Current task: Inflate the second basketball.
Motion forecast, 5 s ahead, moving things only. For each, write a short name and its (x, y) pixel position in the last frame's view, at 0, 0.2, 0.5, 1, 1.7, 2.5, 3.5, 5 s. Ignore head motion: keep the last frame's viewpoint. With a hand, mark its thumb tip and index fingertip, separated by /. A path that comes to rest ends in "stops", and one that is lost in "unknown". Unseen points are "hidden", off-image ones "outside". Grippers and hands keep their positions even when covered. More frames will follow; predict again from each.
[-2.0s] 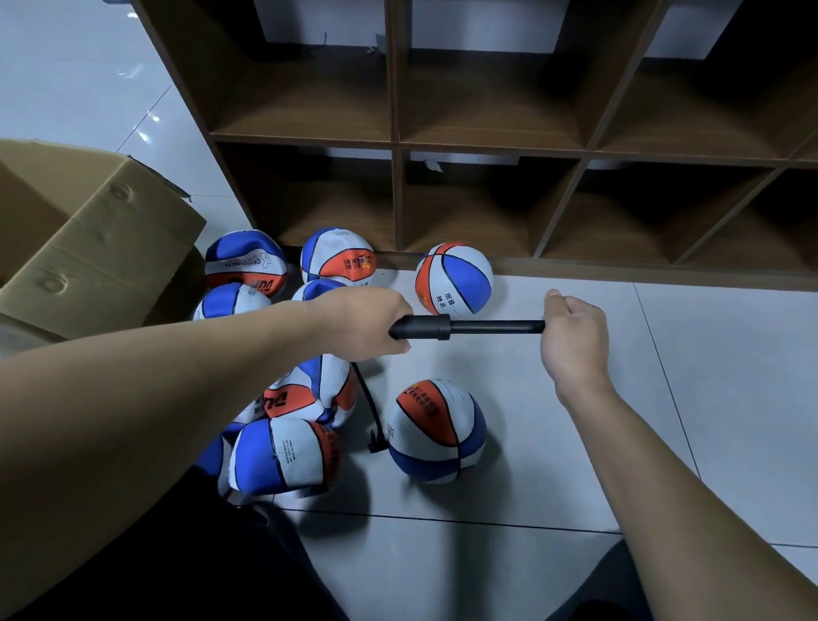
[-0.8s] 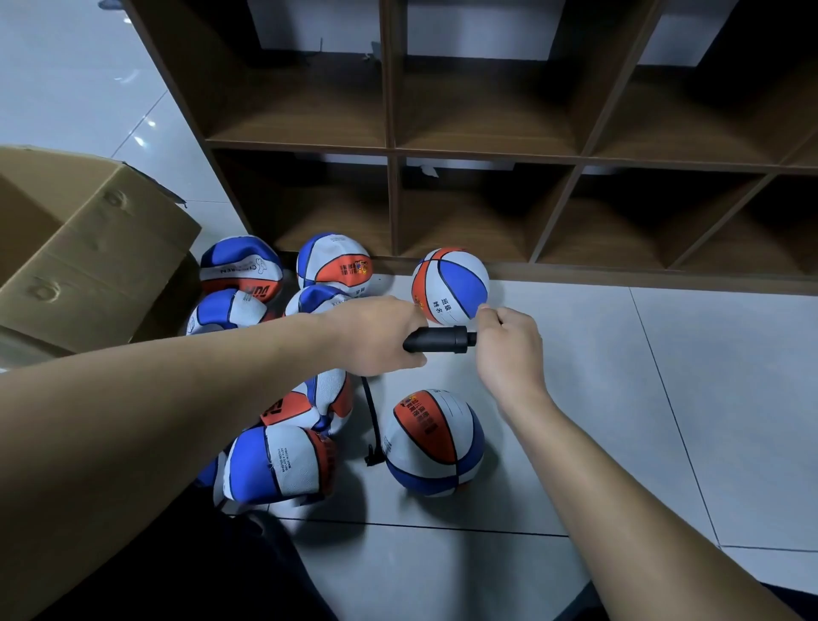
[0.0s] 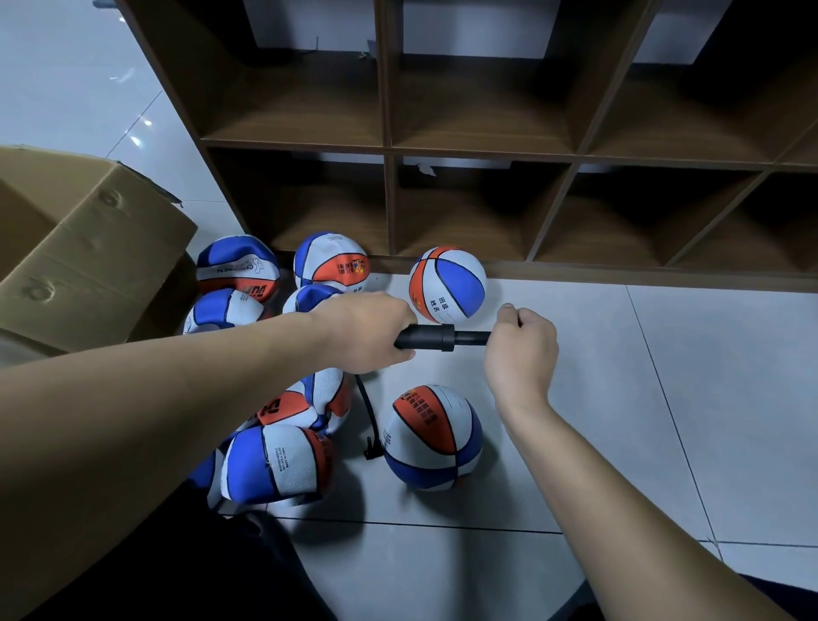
black hand pump with hose: (432, 337) (439, 338) (435, 337) (414, 326) (431, 335) (425, 336) (437, 340) (429, 340)
left hand: (410, 345)/(391, 343) (416, 346)/(398, 344) (416, 344)/(399, 342) (389, 338)/(375, 335) (405, 339)/(389, 342) (401, 354)/(379, 347) (417, 353)/(395, 349) (409, 348)/(388, 346)
right hand: (513, 314)/(510, 341) (497, 304)/(485, 336) (476, 303)/(472, 336) (520, 306)/(520, 332) (481, 315)/(476, 341) (534, 316)/(558, 333) (477, 316)/(470, 341) (493, 323)/(491, 345)

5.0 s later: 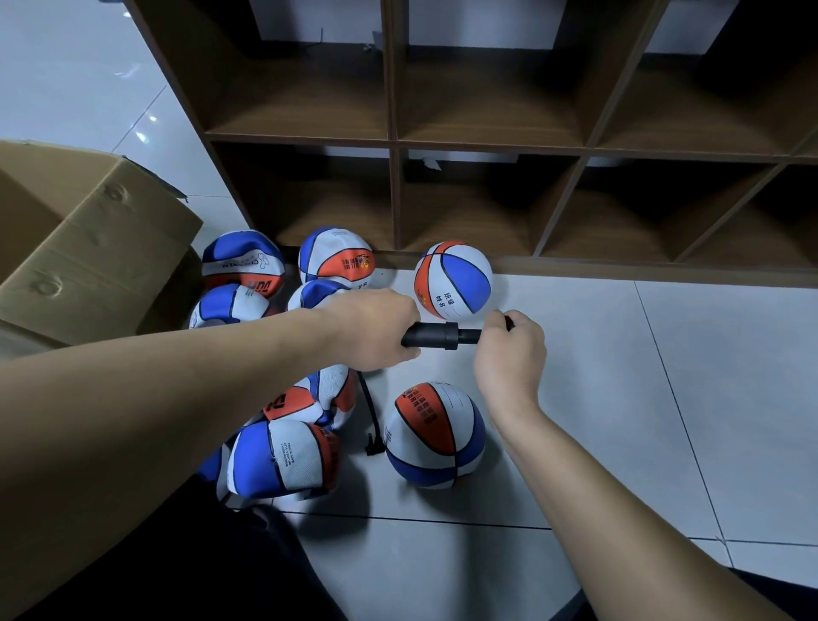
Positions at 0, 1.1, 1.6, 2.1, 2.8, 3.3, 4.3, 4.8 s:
right hand: (500, 319)/(498, 341) (542, 319)/(564, 332) (514, 309)/(515, 331) (480, 307)/(469, 330) (546, 321)/(568, 332) (506, 314)/(505, 335) (546, 319)/(573, 331) (515, 313)/(520, 331)

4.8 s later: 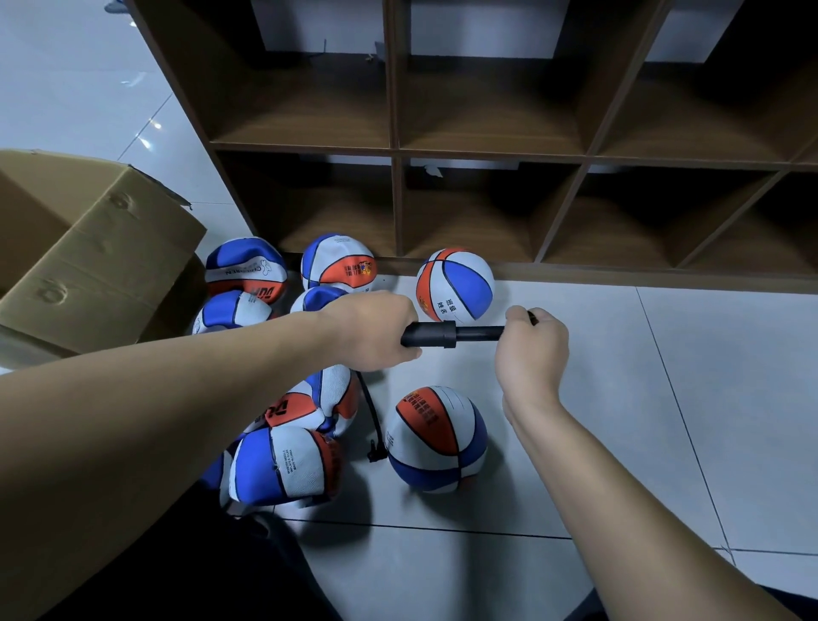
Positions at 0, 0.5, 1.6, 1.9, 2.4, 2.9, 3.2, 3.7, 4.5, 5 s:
left hand: (417, 345)/(396, 344) (428, 354)/(407, 350) (419, 345)/(400, 345) (422, 348)/(405, 347) (431, 352)/(414, 347) (421, 353)/(399, 347) (414, 342)/(398, 344) (417, 343)/(404, 346) (421, 357)/(400, 350) (413, 347)/(395, 347)
right hand: (516, 321)/(521, 339) (480, 318)/(471, 339) (525, 323)/(537, 341) (501, 319)/(499, 341) (481, 307)/(474, 333) (553, 310)/(586, 325) (547, 314)/(569, 330) (502, 304)/(496, 339) (507, 312)/(522, 332) (545, 309)/(566, 330)

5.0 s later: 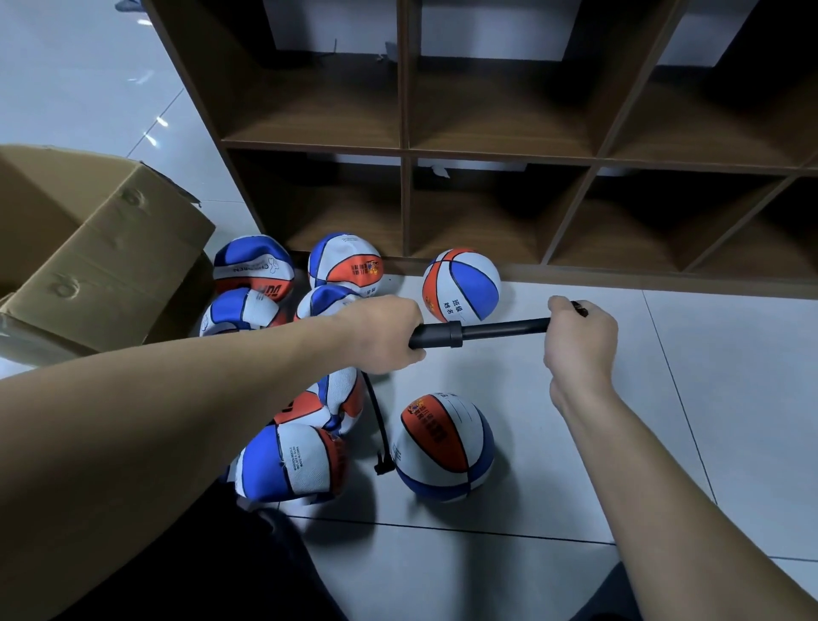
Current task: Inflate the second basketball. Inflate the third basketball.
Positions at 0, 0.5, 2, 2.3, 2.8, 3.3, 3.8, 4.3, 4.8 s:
black hand pump with hose: (441, 335) (449, 338) (448, 387) (449, 391) (424, 361) (405, 263) (412, 284) (394, 279) (308, 319)
red, white and blue basketball: (442, 447) (442, 447) (483, 434) (482, 432) (485, 432) (549, 357) (545, 291) stops
left hand: (421, 346)/(403, 345) (432, 349)/(409, 349) (458, 419)/(432, 416) (450, 416)/(429, 416) (420, 389)/(406, 389) (406, 297)/(379, 292) (412, 312)/(395, 306) (392, 310)/(369, 303) (294, 353)/(280, 345)
right hand: (553, 310)/(574, 331) (503, 299)/(496, 336) (440, 441)/(482, 379) (438, 447)/(475, 380) (455, 464)/(483, 379) (520, 379)/(560, 315) (536, 315)/(573, 272) (532, 304)/(570, 264) (345, 430)/(349, 412)

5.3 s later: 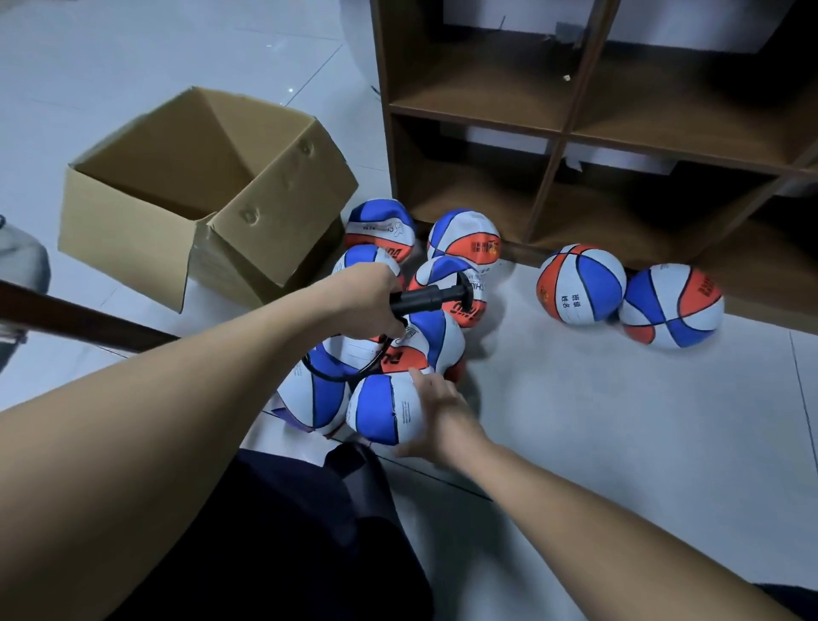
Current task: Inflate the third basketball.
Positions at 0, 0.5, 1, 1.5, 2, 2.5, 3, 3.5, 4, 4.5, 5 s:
black hand pump with hose: (417, 301) (475, 276) (575, 280) (578, 280) (579, 279) (580, 284) (593, 304) (578, 312) (591, 315) (578, 310) (570, 335)
deflated red, white and blue basketball: (396, 408) (460, 431) (588, 391) (594, 381) (595, 385) (597, 388) (596, 394) (602, 411) (614, 411) (609, 413) (596, 416)
left hand: (399, 329)/(392, 316) (458, 311)/(443, 296) (565, 320)/(570, 303) (577, 316)/(564, 309) (577, 314)/(573, 307) (578, 319)/(574, 308) (578, 331)/(573, 321) (567, 340)/(553, 331) (567, 346)/(557, 340) (564, 349)/(550, 344) (554, 368)/(543, 353)
right hand: (387, 456)/(413, 371) (456, 430)/(472, 406) (574, 376)/(602, 365) (575, 353)/(605, 351) (573, 347)/(604, 347) (573, 346)/(602, 350) (565, 354)/(600, 353) (565, 360)/(584, 343) (569, 358)/(599, 374) (566, 359)/(590, 373) (554, 373)/(571, 354)

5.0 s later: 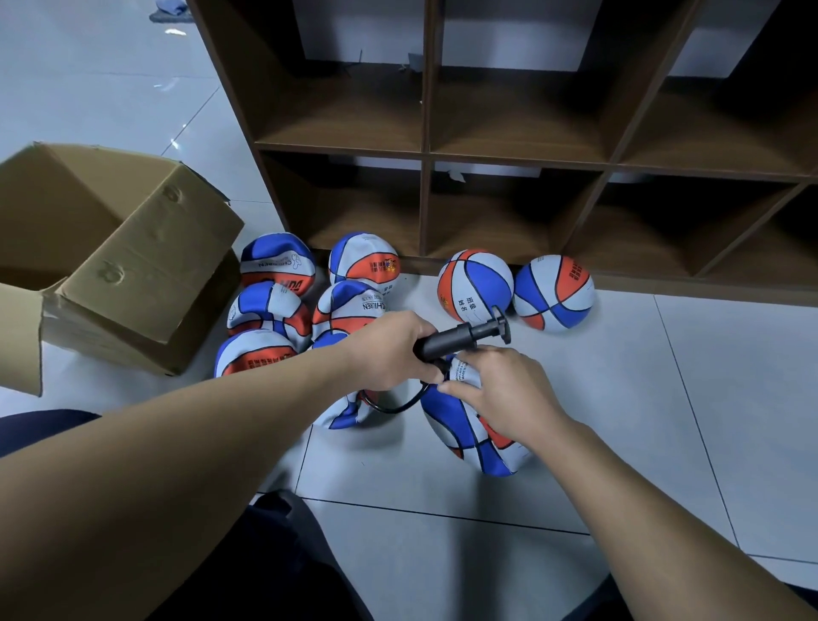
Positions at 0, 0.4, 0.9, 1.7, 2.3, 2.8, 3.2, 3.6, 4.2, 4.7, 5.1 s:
black hand pump with hose: (446, 342) (437, 359) (455, 362) (445, 366) (460, 372) (458, 373) (454, 365) (452, 365) (468, 366) (463, 364) (459, 363)
left hand: (438, 376)/(424, 364) (423, 381)/(414, 374) (439, 381)/(426, 372) (431, 375)/(408, 371) (446, 381)/(425, 376) (445, 382)/(427, 375) (434, 379)/(414, 371) (437, 374)/(417, 372) (459, 376)/(435, 374) (446, 376)/(424, 371) (442, 371)/(423, 368)
right hand: (440, 380)/(456, 359) (468, 430)/(474, 433) (527, 327)/(500, 353) (547, 358)/(559, 371) (500, 348)/(500, 374) (492, 348)/(489, 372) (562, 347)/(562, 367) (542, 347)/(556, 363) (507, 336)/(500, 366) (537, 342)/(552, 362) (559, 354)/(572, 368)

